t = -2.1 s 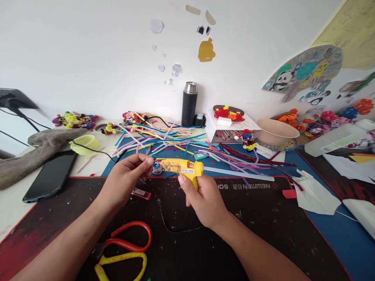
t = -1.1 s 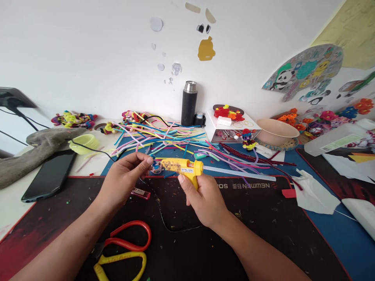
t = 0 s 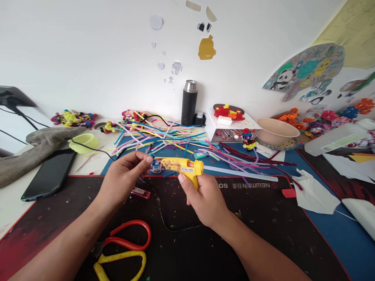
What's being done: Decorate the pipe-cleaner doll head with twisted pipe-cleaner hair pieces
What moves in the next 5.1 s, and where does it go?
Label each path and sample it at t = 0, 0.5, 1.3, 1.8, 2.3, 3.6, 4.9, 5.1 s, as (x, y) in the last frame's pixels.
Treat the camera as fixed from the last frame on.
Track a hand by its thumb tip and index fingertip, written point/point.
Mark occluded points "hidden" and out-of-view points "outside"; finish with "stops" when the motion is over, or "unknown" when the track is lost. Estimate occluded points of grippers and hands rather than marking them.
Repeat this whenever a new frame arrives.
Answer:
left hand: (155, 156)/(150, 165) (156, 158)/(151, 165) (155, 156)/(150, 164) (155, 157)/(150, 164) (154, 159)/(150, 164) (151, 158)/(149, 162) stops

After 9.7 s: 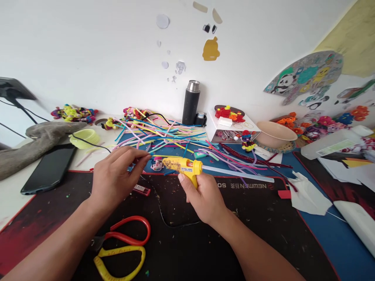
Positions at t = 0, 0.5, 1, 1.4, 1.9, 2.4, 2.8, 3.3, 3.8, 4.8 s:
yellow hot glue gun: (184, 166) (208, 168) (221, 178) (215, 175) (220, 182) stops
blue twisted pipe-cleaner hair piece: (132, 167) (147, 152) (144, 157) (149, 162) (155, 168) (161, 173) (162, 173) (163, 172) (164, 169) (162, 168)
left hand: (147, 156)/(148, 158) (148, 154)/(147, 158) (151, 156)/(147, 163) (155, 166)/(151, 169) (163, 172)/(158, 172) (165, 176)/(159, 171) (164, 170)/(159, 172) (164, 168)/(158, 178) (155, 167)/(159, 164) (157, 164)/(160, 156)
right hand: (179, 175)/(188, 192) (203, 167)/(197, 179) (217, 182)/(221, 206) (196, 190)/(199, 196) (171, 174)/(173, 172) (165, 172)/(165, 171) (165, 172)/(165, 173) (165, 169)/(168, 171) (167, 169)/(170, 172) (162, 171)/(173, 175)

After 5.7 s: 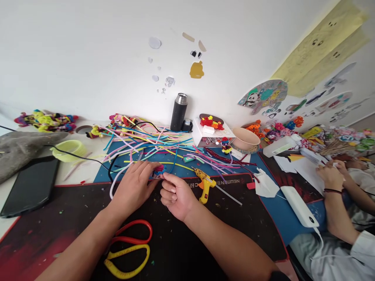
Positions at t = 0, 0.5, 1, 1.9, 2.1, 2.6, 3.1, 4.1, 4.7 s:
pipe-cleaner doll head: (158, 172) (159, 173) (161, 173) (159, 175) (159, 174) (159, 175) (159, 176) (160, 176) (160, 180)
left hand: (159, 175)/(161, 168) (156, 176)/(163, 168) (157, 176)/(165, 169) (161, 178)/(162, 166) (161, 178)/(162, 166) (162, 178)/(161, 166) (163, 180)/(161, 167) (165, 180)/(163, 168) (164, 171)/(162, 170)
right hand: (162, 173)/(163, 178) (163, 171)/(166, 178) (163, 172)/(166, 179) (175, 162)/(174, 165) (169, 162)/(169, 164) (164, 165)/(166, 169) (164, 167)/(166, 170) (165, 168)/(166, 169) (163, 171)/(165, 172)

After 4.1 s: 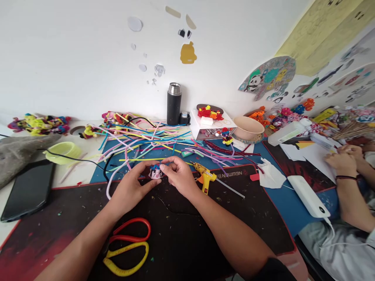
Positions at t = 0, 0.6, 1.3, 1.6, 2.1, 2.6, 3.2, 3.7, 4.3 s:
left hand: (161, 177)/(158, 164) (157, 169)/(157, 167) (156, 169)/(156, 167) (156, 169)/(155, 166) (155, 169)/(156, 166) (159, 172)/(160, 166) (159, 175)/(161, 166) (158, 172)/(160, 166) (156, 170)/(159, 166)

